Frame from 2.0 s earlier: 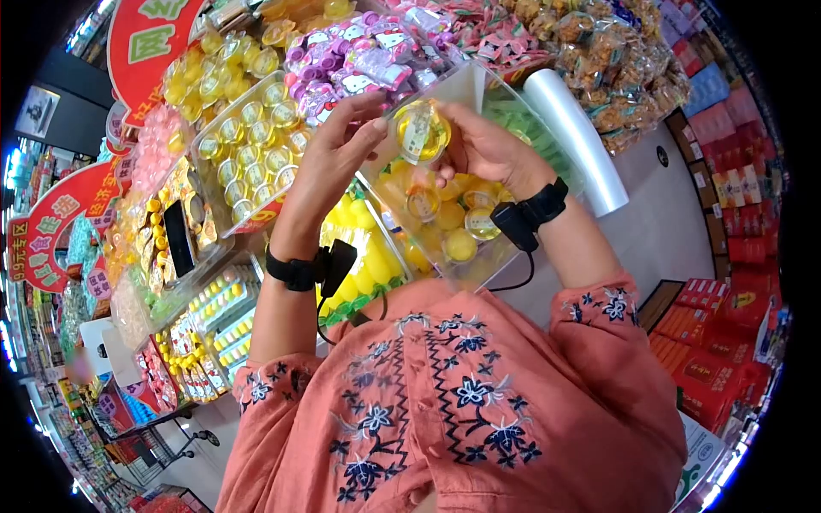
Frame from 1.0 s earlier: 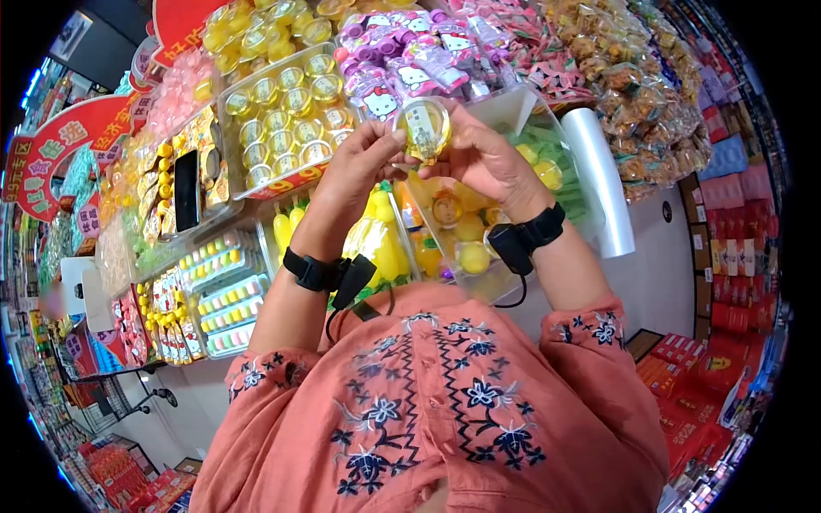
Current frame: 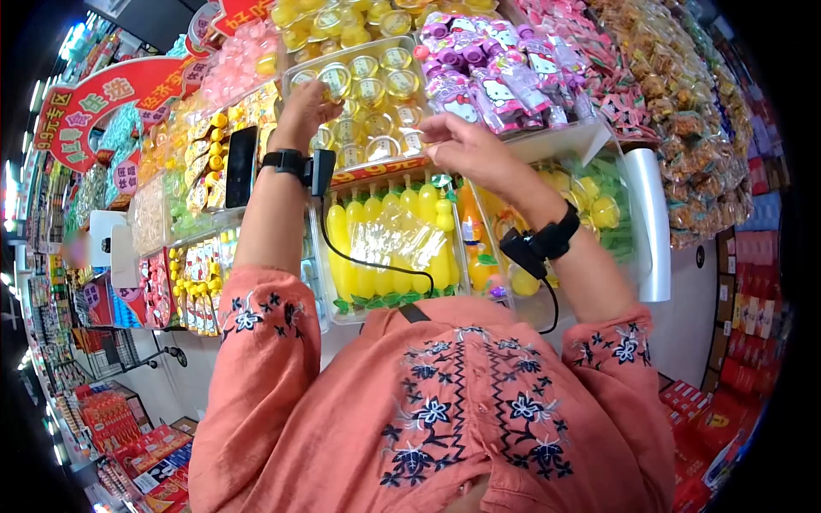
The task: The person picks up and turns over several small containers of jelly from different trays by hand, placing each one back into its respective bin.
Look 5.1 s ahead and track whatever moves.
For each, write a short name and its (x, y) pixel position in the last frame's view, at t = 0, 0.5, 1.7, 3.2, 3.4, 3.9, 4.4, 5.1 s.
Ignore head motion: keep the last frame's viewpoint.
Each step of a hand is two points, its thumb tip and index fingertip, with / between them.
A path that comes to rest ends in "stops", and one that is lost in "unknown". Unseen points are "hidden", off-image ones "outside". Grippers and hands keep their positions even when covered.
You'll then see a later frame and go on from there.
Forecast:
yellow jelly cup: (333, 81) (335, 97) stops
yellow jelly cup: hidden hidden hidden (546, 208) (555, 194) (517, 195) (495, 177) (463, 167)
left hand: (325, 82)/(329, 81) (331, 93)/(334, 94) (421, 150)/(422, 143) (425, 169)/(428, 165) (467, 172)/(469, 164) (493, 180)/(489, 163) (458, 162)/(464, 160) (436, 164)/(438, 161)
right hand: (432, 148)/(422, 130) (426, 159)/(419, 140) (560, 197)/(564, 172) (538, 221)/(539, 197) (557, 167)/(531, 188) (532, 152)/(490, 195) (509, 143)/(476, 167) (482, 139)/(449, 160)

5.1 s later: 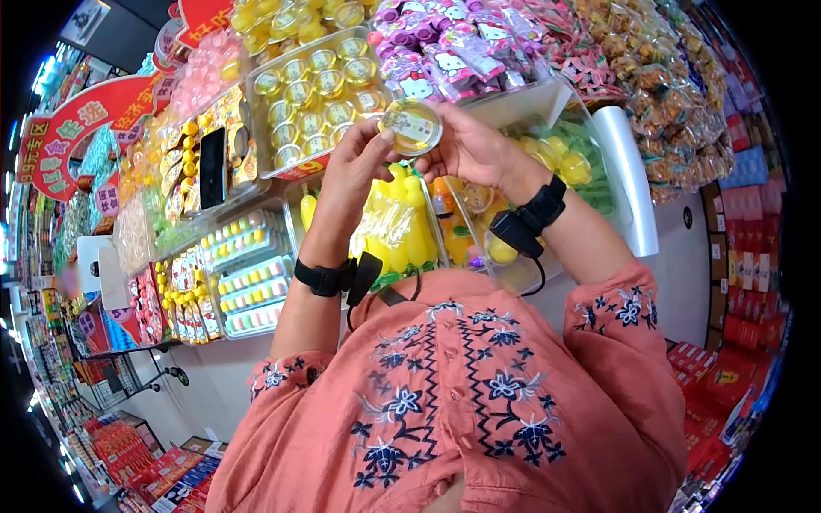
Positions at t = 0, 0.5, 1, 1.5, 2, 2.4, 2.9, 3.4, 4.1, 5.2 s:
yellow jelly cup: (412, 127) (401, 126) (399, 145) (361, 94) (365, 94) stops
orange-rimmed jelly cup: (476, 196) (476, 196) (476, 196) (476, 196) (476, 196) (476, 196) (476, 196) (478, 194) (477, 122) (345, 90)
left hand: (387, 131)/(391, 130) (377, 130)/(377, 127) (383, 142)/(378, 142) (355, 93)/(364, 99) (365, 91)/(366, 98) (367, 93)/(370, 97) (359, 88)/(358, 97) (352, 115)/(355, 120) (450, 142)/(451, 126) (327, 91)/(338, 89)
right hand: (432, 103)/(402, 128) (422, 101)/(395, 127) (412, 116)/(406, 149) (435, 104)/(418, 128) (488, 109)/(472, 125) (497, 117)/(483, 132) (492, 132)/(489, 140) (483, 173)/(487, 171) (508, 122)/(505, 131) (433, 107)/(428, 117)

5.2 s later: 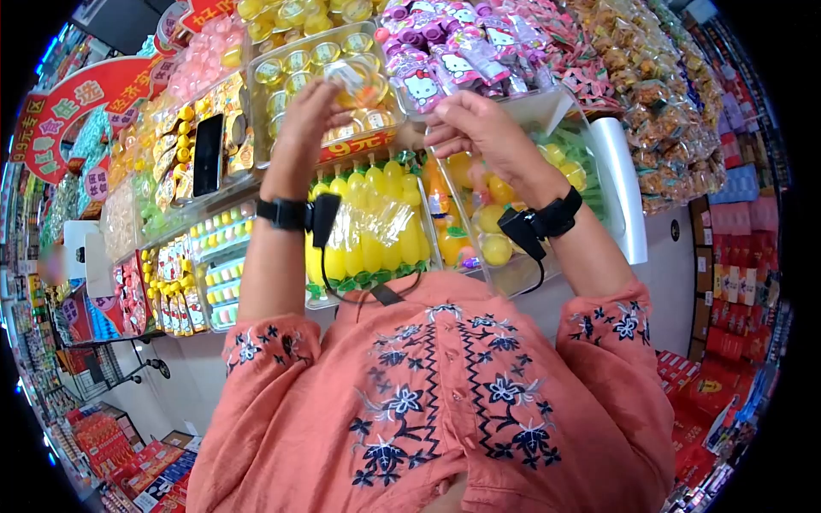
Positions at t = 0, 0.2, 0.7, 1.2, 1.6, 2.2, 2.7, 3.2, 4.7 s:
orange-rimmed jelly cup: (353, 83) (343, 95) (370, 115) (377, 115) stops
orange-rimmed jelly cup: hidden hidden hidden hidden hidden (521, 174) (505, 184) (489, 132) (407, 131)
left hand: (335, 83)/(345, 82) (337, 89)/(342, 95) (366, 108)/(362, 119) (368, 113)/(367, 120) (368, 114)/(367, 118) (356, 104)/(360, 102) (375, 131)/(380, 129) (422, 131)/(425, 121) (392, 134)/(397, 130)
right hand: (441, 107)/(434, 116) (456, 109)/(451, 121) (465, 122)/(460, 132) (476, 130)/(471, 138) (485, 125)/(479, 134) (517, 148)/(520, 136) (516, 186)/(509, 165) (502, 120)/(487, 131) (433, 129)/(425, 128)

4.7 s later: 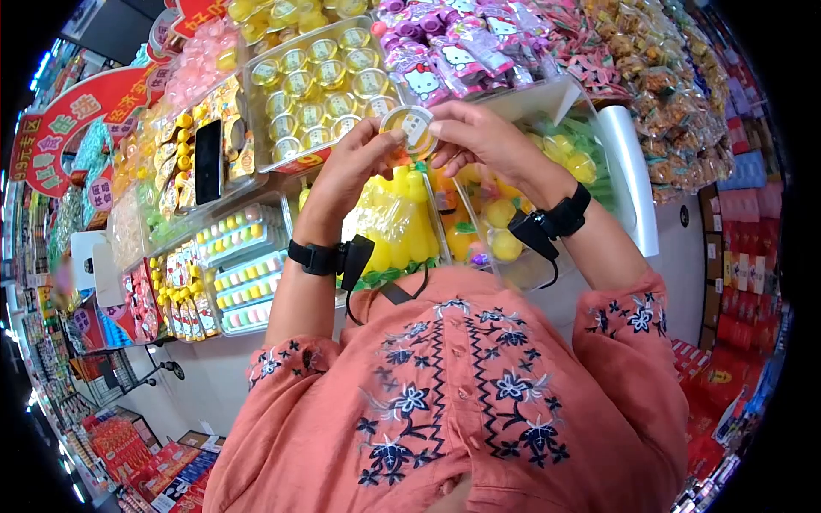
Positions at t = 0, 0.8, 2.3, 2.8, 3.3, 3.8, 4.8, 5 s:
orange-rimmed jelly cup: (409, 131) (333, 102) (339, 96) stops
yellow jelly cup: hidden hidden (546, 165) (546, 165) (535, 163) (492, 138) (296, 86) (293, 98)
left hand: (394, 134)/(399, 128) (331, 97)/(336, 105) (326, 95)/(327, 102) (336, 106)/(334, 105) (352, 121)/(354, 119) (433, 122)/(444, 119) (284, 90)/(289, 91) (279, 98)/(286, 101)
right hand: (436, 127)/(428, 125) (481, 121)/(469, 123) (557, 126)/(555, 123) (550, 150)/(553, 143) (544, 154)/(547, 153) (510, 122)/(511, 128) (461, 97)/(453, 109) (463, 103)/(456, 115)

